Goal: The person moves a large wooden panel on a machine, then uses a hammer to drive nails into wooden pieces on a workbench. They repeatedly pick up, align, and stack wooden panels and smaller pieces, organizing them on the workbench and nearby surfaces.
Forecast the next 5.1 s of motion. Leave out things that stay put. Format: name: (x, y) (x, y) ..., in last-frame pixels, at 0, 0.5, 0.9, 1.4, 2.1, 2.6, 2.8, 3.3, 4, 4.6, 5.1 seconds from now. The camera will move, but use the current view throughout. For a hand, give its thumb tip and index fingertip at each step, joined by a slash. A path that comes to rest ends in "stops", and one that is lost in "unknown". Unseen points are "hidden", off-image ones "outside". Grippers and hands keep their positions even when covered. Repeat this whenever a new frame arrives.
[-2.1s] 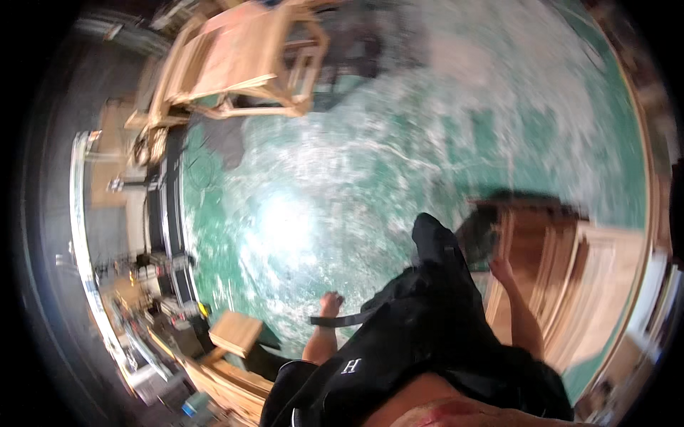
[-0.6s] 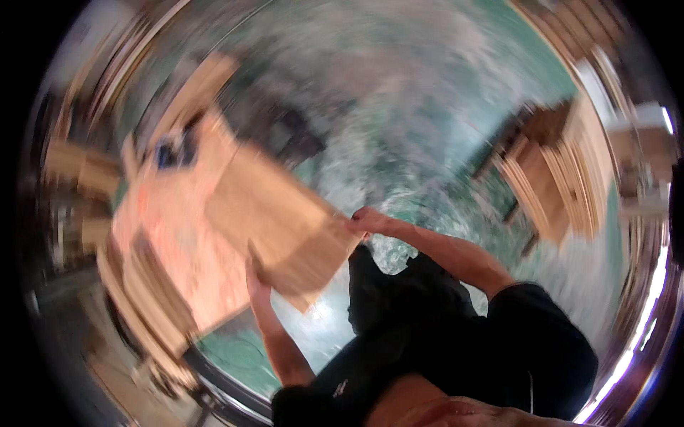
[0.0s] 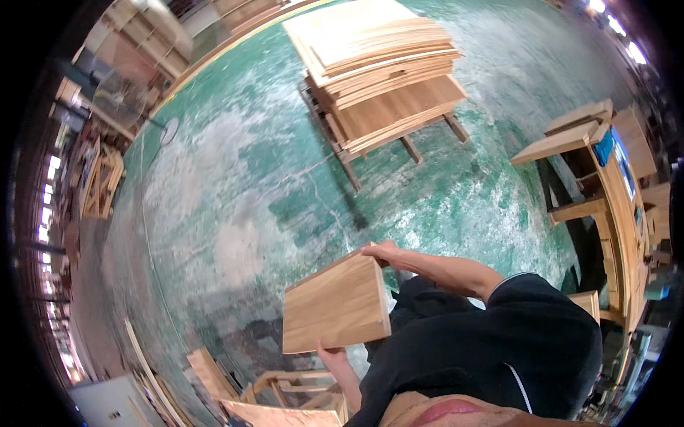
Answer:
small rectangular wooden panel: (335, 304) (370, 176) (389, 93) (377, 40) (355, 46) (355, 43) (355, 42) (355, 42) hidden hidden hidden
left hand: (315, 341)/(319, 334) (348, 183)/(350, 182) (361, 79)/(369, 81) (356, 23)/(357, 26) (395, 105)/(397, 106) (415, 123)/(416, 124) (410, 128)/(410, 130) (467, 236)/(470, 240) (496, 228)/(496, 227) (491, 293)/(492, 291) (509, 412)/(511, 411)
right hand: (362, 251)/(367, 256) (420, 150)/(415, 157) (437, 63)/(435, 70) (406, 1)/(405, 8) (389, 8)/(390, 10) (398, 23)/(399, 16) (405, 31)/(401, 24) (408, 130)/(402, 131) (374, 247)/(374, 246) (402, 384)/(401, 382) (396, 387)/(397, 383)

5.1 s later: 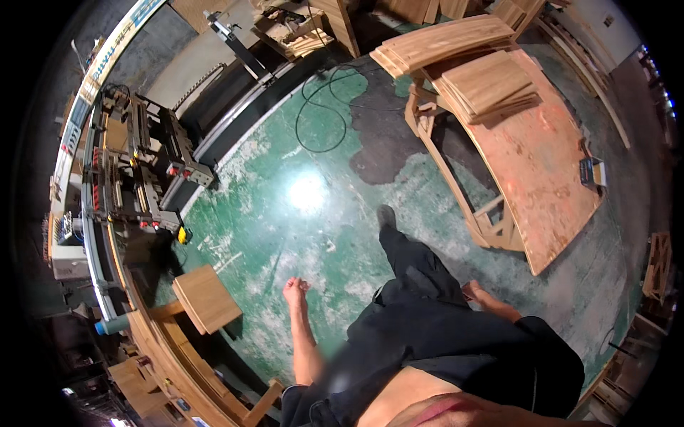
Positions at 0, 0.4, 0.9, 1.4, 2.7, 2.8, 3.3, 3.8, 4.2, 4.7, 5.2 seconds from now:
stack of wide wooden panels: (337, 23) (337, 23) (337, 23) (337, 23) (322, 18) (322, 17) (324, 23) (319, 24) (327, 27) (331, 66) (294, 135)
left hand: (300, 278)/(299, 282) (306, 242)/(307, 245) (270, 111)/(269, 112) (336, 19)/(335, 19) outside outside outside outside outside (360, 26)/(356, 32) (352, 123)/(344, 121)
right hand: (461, 286)/(461, 291) (382, 134)/(383, 135) (344, 58)/(345, 61) (374, 27)/(376, 30) (341, 6)/(336, 13) (346, 6)/(340, 12) (351, 20)/(342, 26) (352, 25)/(344, 32) (348, 31)/(343, 35) (309, 81)/(304, 87) (233, 132)/(231, 129)

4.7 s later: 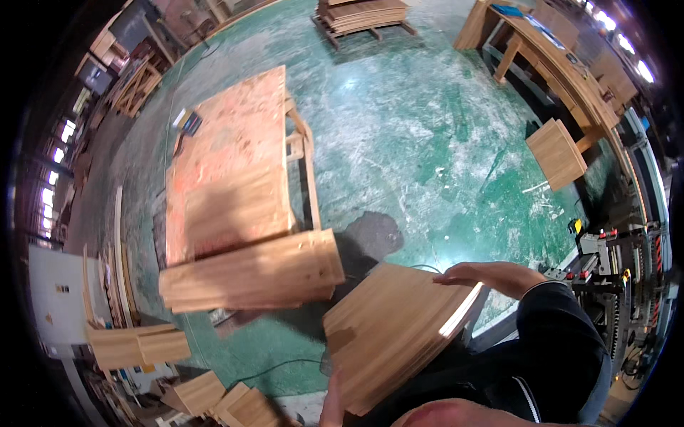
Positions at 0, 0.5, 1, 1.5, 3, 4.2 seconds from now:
stack of wide wooden panels: (395, 331) (463, 214) (435, 124) (399, 51) outside outside
left hand: (338, 365)/(347, 363) (400, 188)/(407, 201) (420, 77)/(421, 90) (393, 32)/(394, 39) outside (285, 7)/(282, 11)
right hand: (435, 281)/(441, 286) (527, 207)/(530, 223) (492, 125)/(489, 140) (443, 38)/(441, 48) outside outside

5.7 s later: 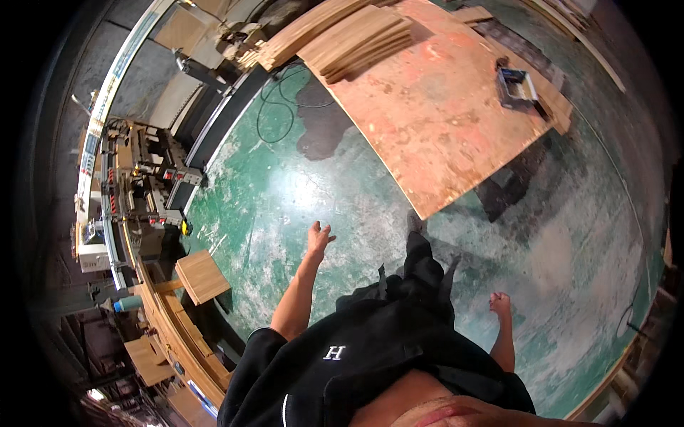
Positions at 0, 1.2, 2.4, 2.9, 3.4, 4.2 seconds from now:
stack of short wooden boards: (358, 43) (348, 30) (331, 97) (340, 219) (355, 378) outside
left hand: (329, 224)/(318, 219) (310, 64)/(323, 68) (313, 93)/(322, 102) (391, 150)/(389, 162) (428, 332)/(418, 325) outside
right hand: (493, 291)/(492, 294) (405, 12)/(418, 18) (397, 89)/(396, 95) (386, 283)/(383, 260) (330, 388)/(340, 378) outside

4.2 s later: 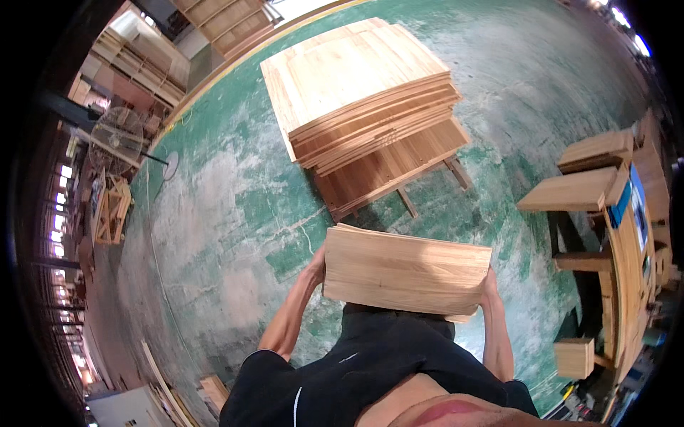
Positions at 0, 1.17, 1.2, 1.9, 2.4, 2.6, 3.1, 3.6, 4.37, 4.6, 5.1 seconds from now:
stack of short wooden boards: (406, 272) (309, 84) (309, 83) (304, 86) (304, 84) (302, 84) (302, 82) (304, 86) (299, 86) (286, 102) hidden
left hand: (333, 236)/(346, 244) (320, 71)/(316, 68) (318, 70)/(314, 66) (288, 102)/(283, 108) (288, 96)/(285, 107) (289, 98)/(287, 110) (284, 100)/(294, 102) (283, 109)/(292, 114) (284, 111)/(291, 116) (287, 133)/(293, 137) (400, 367)/(405, 366)
right hand: (487, 258)/(469, 256) (379, 167)/(383, 173) (384, 168)/(388, 174) (350, 103)/(356, 106) (325, 74)/(333, 84) (322, 74)/(333, 83) (314, 68)/(318, 76) (320, 84)/(331, 90) (322, 84)/(329, 92) (356, 97)/(355, 103) (353, 246)/(357, 244)

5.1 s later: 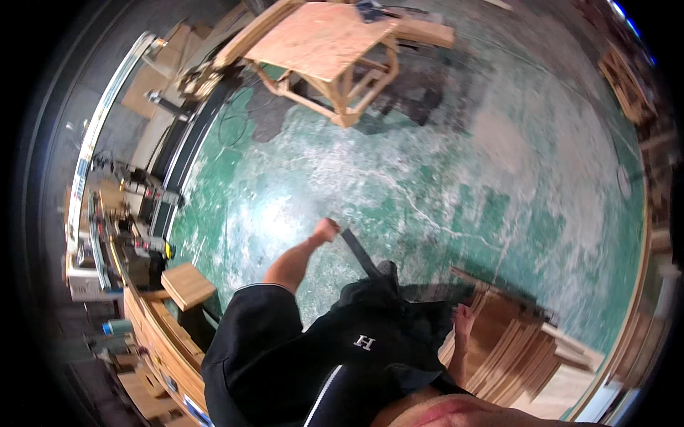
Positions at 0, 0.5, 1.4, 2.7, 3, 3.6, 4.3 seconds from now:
stack of long wooden planks: (254, 32) (254, 32) (254, 32) (266, 33) (271, 40) (271, 43) (273, 66)
left hand: (352, 228)/(349, 231) (324, 277)/(326, 282) (247, 193)/(247, 193) (243, 62)/(245, 68) (251, 61)/(256, 66) (252, 65)/(258, 68) (262, 45)/(262, 47)
right hand: (466, 309)/(463, 310) (454, 225)/(457, 234) (282, 108)/(286, 109) (257, 56)/(260, 62) (260, 57)/(258, 62) (262, 60)/(262, 65) (260, 102)/(263, 109)

